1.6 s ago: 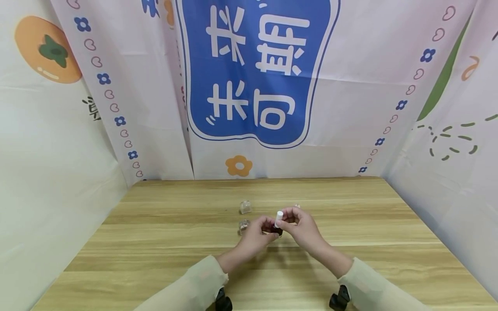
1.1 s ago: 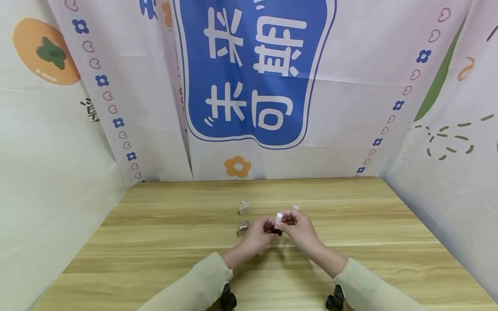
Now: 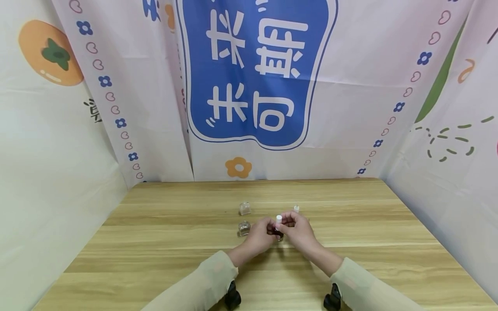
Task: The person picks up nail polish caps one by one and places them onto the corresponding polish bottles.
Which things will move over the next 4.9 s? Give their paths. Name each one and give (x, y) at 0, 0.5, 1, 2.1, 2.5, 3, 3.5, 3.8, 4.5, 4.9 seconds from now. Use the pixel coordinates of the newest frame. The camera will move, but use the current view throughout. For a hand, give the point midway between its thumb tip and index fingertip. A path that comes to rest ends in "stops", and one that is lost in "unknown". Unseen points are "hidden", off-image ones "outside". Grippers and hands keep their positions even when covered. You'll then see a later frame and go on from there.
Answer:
left hand: (271, 234) (271, 234) (272, 234) (262, 214) (240, 208) (230, 215) (233, 221) (234, 226) (238, 230) (238, 230)
right hand: (271, 222) (271, 222) (271, 223) (290, 205) (305, 204) (310, 209) (309, 219) (307, 224) (302, 229) (300, 230)

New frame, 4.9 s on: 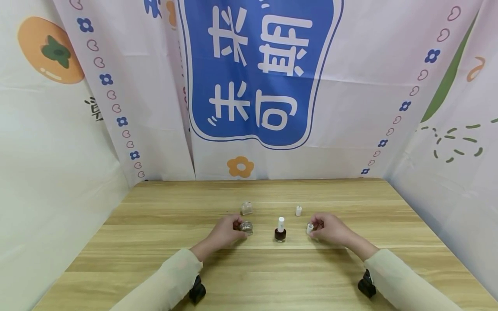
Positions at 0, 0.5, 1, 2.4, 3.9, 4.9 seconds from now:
silver glitter nail polish bottle: (247, 228) (247, 228) (247, 228) (248, 225) (263, 231) (264, 232)
white nail polish brush cap: (310, 228) (310, 228) (313, 227) (307, 219) (292, 222) (284, 225)
left hand: (240, 231) (240, 231) (240, 231) (242, 227) (258, 232) (258, 234)
right hand: (302, 231) (302, 230) (304, 228) (298, 221) (279, 223) (274, 227)

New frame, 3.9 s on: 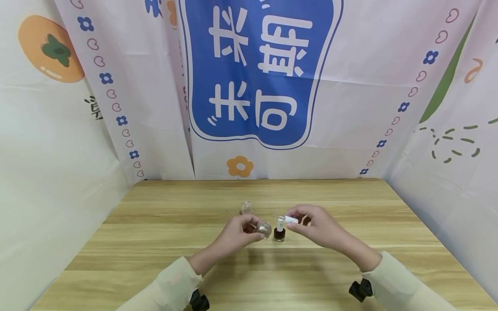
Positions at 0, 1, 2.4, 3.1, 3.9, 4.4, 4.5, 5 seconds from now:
white nail polish brush cap: (292, 221) (284, 224) (276, 223) (273, 224) stops
right hand: (279, 222) (274, 227) (266, 225) (263, 227) stops

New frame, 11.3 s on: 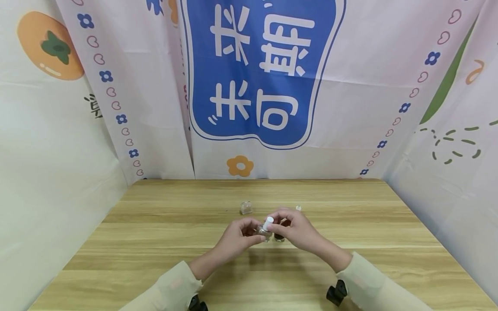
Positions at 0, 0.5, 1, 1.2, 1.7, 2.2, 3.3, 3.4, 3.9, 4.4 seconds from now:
silver glitter nail polish bottle: (263, 232) (263, 232) (263, 233) (262, 233) (262, 232) (261, 232) (260, 230) (259, 229) (253, 226) (247, 228)
white nail polish brush cap: (268, 223) (268, 222) (267, 222) (266, 223) (266, 223) (267, 222) (264, 218) (262, 218) (255, 216) (248, 216)
left hand: (259, 233) (258, 234) (257, 233) (257, 233) (257, 233) (257, 234) (254, 230) (253, 229) (246, 226) (242, 226)
right hand: (259, 225) (259, 225) (257, 222) (256, 222) (257, 224) (258, 226) (255, 221) (254, 220) (246, 217) (239, 218)

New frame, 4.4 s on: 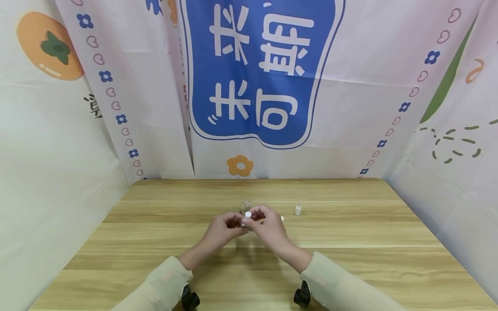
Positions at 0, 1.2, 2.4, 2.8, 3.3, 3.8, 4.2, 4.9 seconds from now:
left hand: (241, 225) (240, 232) (237, 234) (239, 233) (237, 230) (233, 220) (228, 210) (228, 204)
right hand: (239, 217) (237, 224) (236, 227) (236, 227) (239, 221) (245, 210) (266, 196) (295, 194)

